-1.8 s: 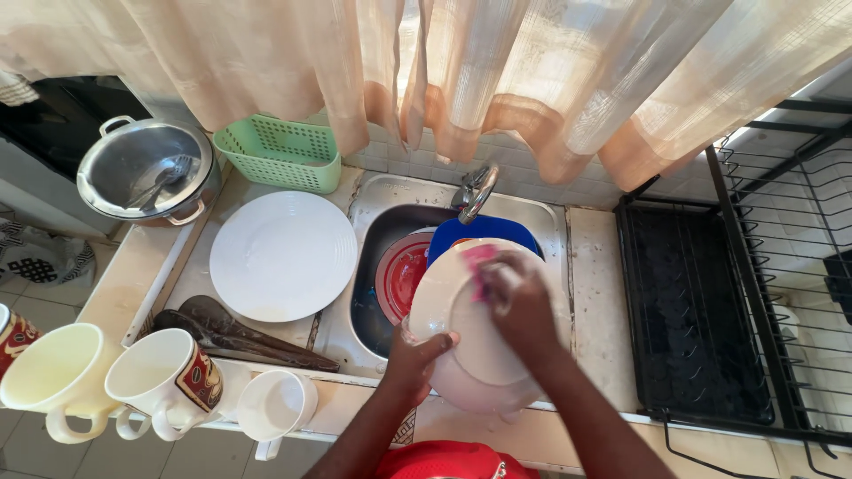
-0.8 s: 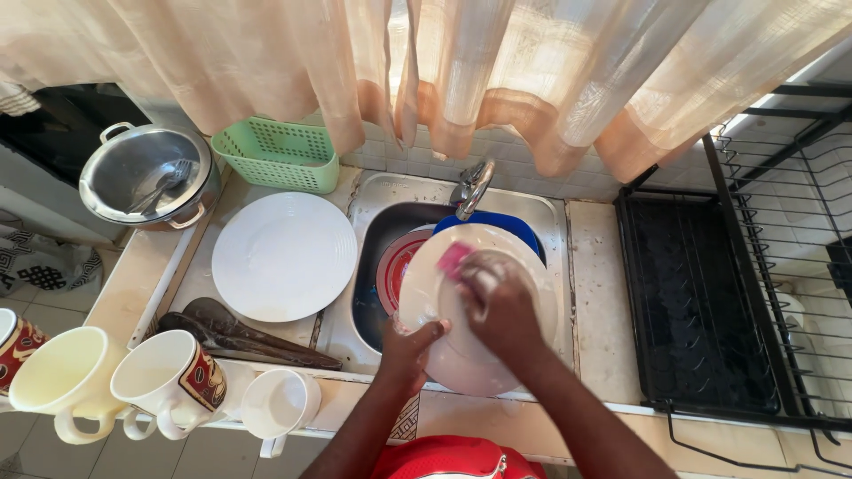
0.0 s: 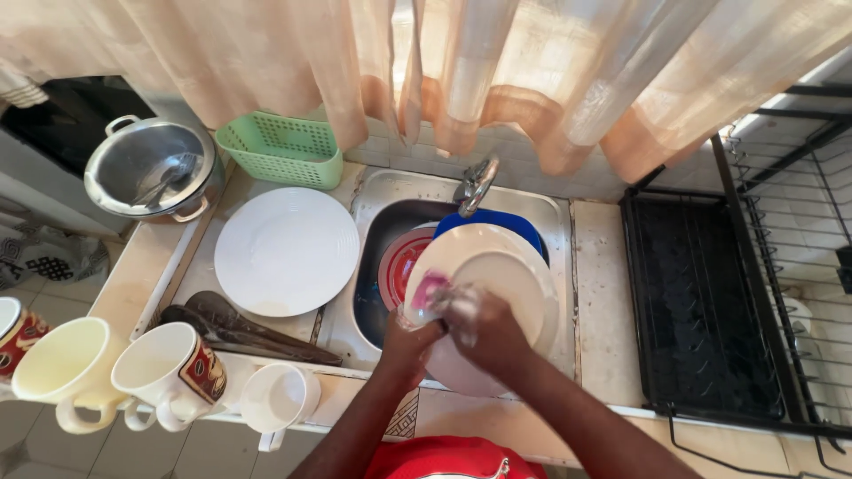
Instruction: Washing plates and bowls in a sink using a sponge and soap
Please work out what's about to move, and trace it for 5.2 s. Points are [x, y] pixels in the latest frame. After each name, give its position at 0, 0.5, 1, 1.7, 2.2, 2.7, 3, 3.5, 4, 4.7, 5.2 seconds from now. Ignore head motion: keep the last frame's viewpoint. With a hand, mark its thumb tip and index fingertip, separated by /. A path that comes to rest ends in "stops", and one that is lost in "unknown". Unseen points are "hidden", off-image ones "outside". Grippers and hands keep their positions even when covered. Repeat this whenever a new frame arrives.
red plate with cream underside: [481, 309] [477, 317] [484, 321] [488, 316] [485, 322] [495, 312] [485, 313] [488, 324] [481, 332] [476, 319] [472, 310]
pink sponge: [430, 291] [437, 278] [453, 262] [427, 306] [438, 354] [445, 365] [500, 352] [491, 251] [467, 256] [528, 256] [548, 294]
left hand: [455, 324]/[444, 303] [448, 327]/[440, 304] [458, 326]/[449, 305] [448, 335]/[445, 305] [412, 315]/[450, 301] [452, 331]/[445, 305] [447, 330]/[439, 297] [452, 337]/[448, 304] [457, 342]/[449, 313] [446, 334]/[437, 312] [448, 329]/[438, 304]
right hand: [440, 322]/[436, 318] [473, 303]/[448, 295] [471, 292]/[467, 286] [444, 322]/[435, 313] [462, 364]/[447, 350] [480, 378]/[452, 360] [528, 359]/[499, 349] [518, 270]/[490, 249] [470, 265]/[469, 240] [528, 254]/[519, 255] [550, 303]/[532, 301]

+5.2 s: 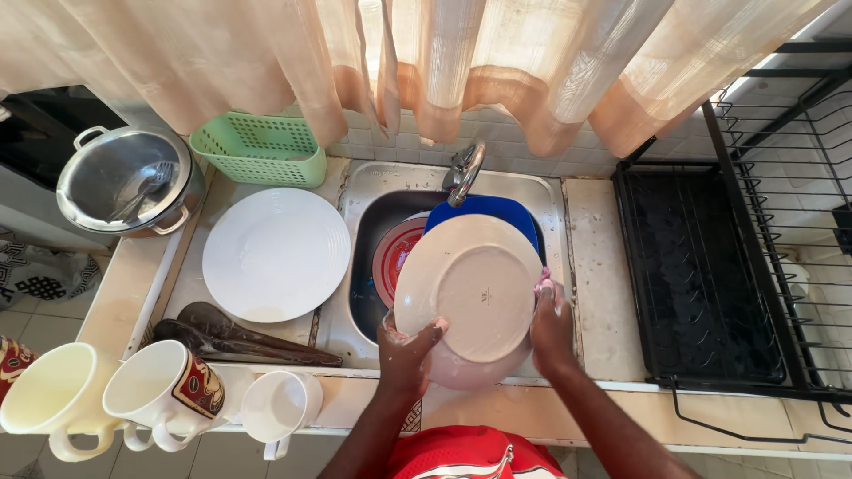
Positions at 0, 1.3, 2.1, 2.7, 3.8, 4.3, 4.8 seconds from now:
red plate with cream underside: [469, 302] [496, 325] [501, 327] [473, 288] [546, 326] [524, 340] [499, 328]
pink sponge: [545, 278] [438, 259] [469, 235] [549, 264] [587, 289] [588, 267] [576, 297]
left hand: [445, 323]/[433, 298] [465, 332]/[454, 299] [464, 323]/[463, 291] [451, 308]/[430, 285] [436, 308]/[435, 289] [444, 315]/[462, 308] [428, 311]/[436, 305]
right hand: [547, 288]/[529, 287] [442, 265]/[432, 259] [472, 238]/[468, 234] [549, 269]/[540, 259] [588, 328]/[570, 296] [587, 264]/[563, 253] [551, 305]/[564, 290]

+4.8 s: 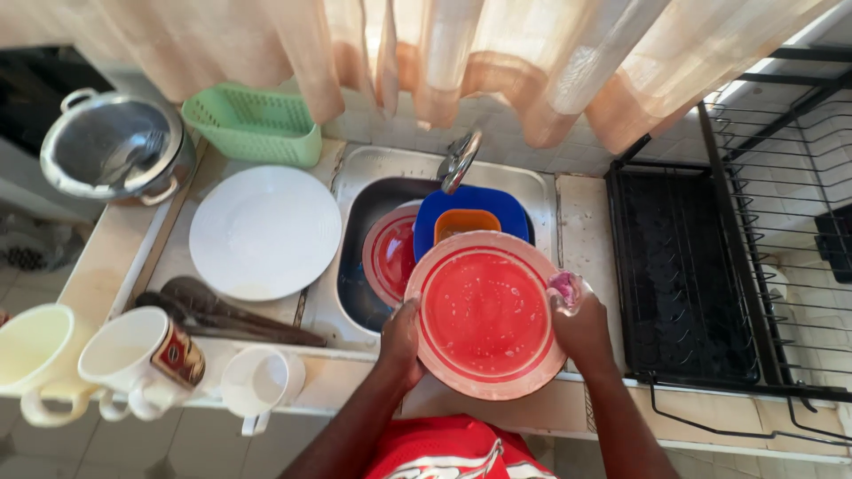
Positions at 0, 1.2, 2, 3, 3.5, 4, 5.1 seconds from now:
red plate with cream underside: [487, 315] [483, 288] [488, 290] [498, 305] [497, 311] [498, 306] [504, 311]
pink sponge: [564, 289] [512, 272] [487, 250] [433, 254] [441, 249] [429, 261] [447, 254]
left hand: [417, 295]/[425, 291] [444, 322]/[439, 292] [440, 334]/[445, 298] [440, 343]/[452, 304] [440, 345]/[451, 305] [440, 341]/[448, 308] [445, 340]/[454, 313]
right hand: [540, 295]/[553, 282] [509, 281]/[508, 280] [482, 254]/[479, 253] [439, 265]/[432, 265] [449, 251]/[444, 253] [436, 267]/[433, 268] [455, 260]/[451, 263]

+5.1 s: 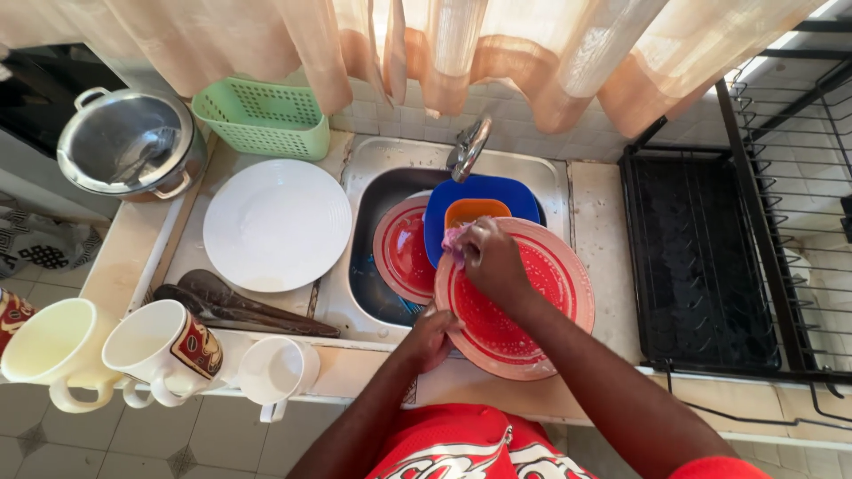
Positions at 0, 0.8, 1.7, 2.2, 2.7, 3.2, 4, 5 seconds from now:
red plate with cream underside: [514, 298] [485, 266] [497, 274] [496, 272] [490, 269] [506, 290] [498, 281] [506, 292]
pink sponge: [455, 242] [499, 306] [436, 277] [514, 276] [469, 318] [515, 220] [501, 330] [519, 231]
left hand: [454, 328]/[464, 301] [438, 287]/[447, 273] [440, 276]/[450, 266] [428, 273]/[444, 268] [423, 276]/[442, 266] [438, 283]/[455, 275] stops
right hand: [464, 248]/[460, 251] [503, 334]/[493, 329] [448, 288]/[437, 278] [525, 292]/[522, 287] [488, 329]/[470, 323] [516, 233]/[512, 218] [516, 349]/[494, 335] [514, 241]/[511, 222]

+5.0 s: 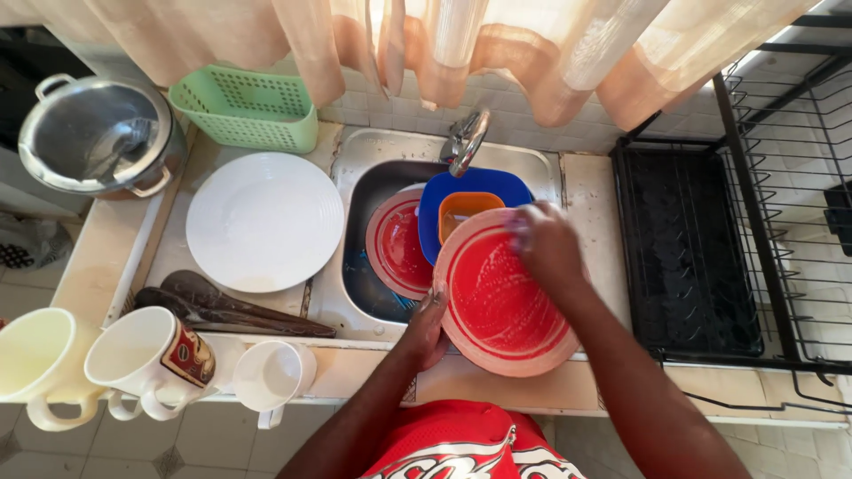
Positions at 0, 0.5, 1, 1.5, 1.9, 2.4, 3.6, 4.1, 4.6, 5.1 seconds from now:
red plate with cream underside: [511, 291] [506, 281] [506, 288] [500, 295] [514, 291] [493, 283] [395, 247] [340, 244] [279, 235] [265, 224]
pink sponge: [520, 229] [457, 327] [581, 274] [597, 277] hidden hidden [469, 250] [411, 230] [348, 223] [332, 218]
left hand: [445, 283]/[461, 275] [420, 276]/[460, 272] [427, 281]/[454, 272] [423, 283]/[434, 273] [448, 302]/[446, 279] [438, 286]/[448, 274] [356, 288]/[349, 278] [326, 295]/[324, 283] [325, 296]/[321, 286] [330, 296]/[335, 289]
right hand: [516, 239]/[513, 220] [464, 336]/[458, 326] [584, 290]/[579, 273] [585, 255]/[590, 271] [556, 235]/[539, 240] [532, 265]/[515, 264] [431, 301]/[427, 252] [396, 258]/[388, 229] [332, 254]/[321, 232] [316, 245]/[307, 225]

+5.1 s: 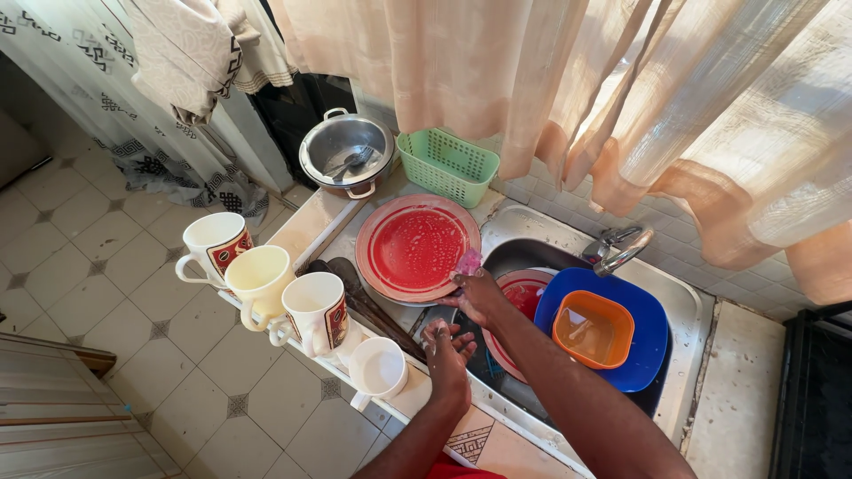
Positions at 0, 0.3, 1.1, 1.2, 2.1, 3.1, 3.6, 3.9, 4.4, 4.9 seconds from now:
pink sponge: [469, 263] [470, 263] [485, 269] [485, 273] [629, 422] hidden hidden hidden [649, 409] [636, 401]
red plate with pale rim: [524, 314] [524, 314] [524, 314] [524, 314] [524, 314] [530, 315] [543, 320] [532, 328] [525, 348] [520, 372]
blue bowl with orange container: [600, 329] [600, 329] [600, 329] [600, 329] [600, 329] [616, 315] [667, 331] [673, 339] [642, 328] [632, 325]
left hand: [441, 325]/[446, 322] [446, 325]/[449, 321] [449, 323]/[454, 322] [452, 322]/[455, 321] [507, 327]/[482, 320] [499, 332]/[487, 327] [515, 329]/[503, 321] [511, 341]/[497, 331] [492, 373]/[487, 365] [473, 386]/[467, 382]
right hand: [448, 279]/[446, 261] [449, 276]/[450, 259] [467, 281]/[456, 279] [468, 283]/[461, 282] [635, 389]/[624, 400] [630, 380]/[636, 378] [680, 398]/[681, 396] [682, 408]/[678, 407] [660, 389]/[649, 383] [648, 385]/[638, 378]

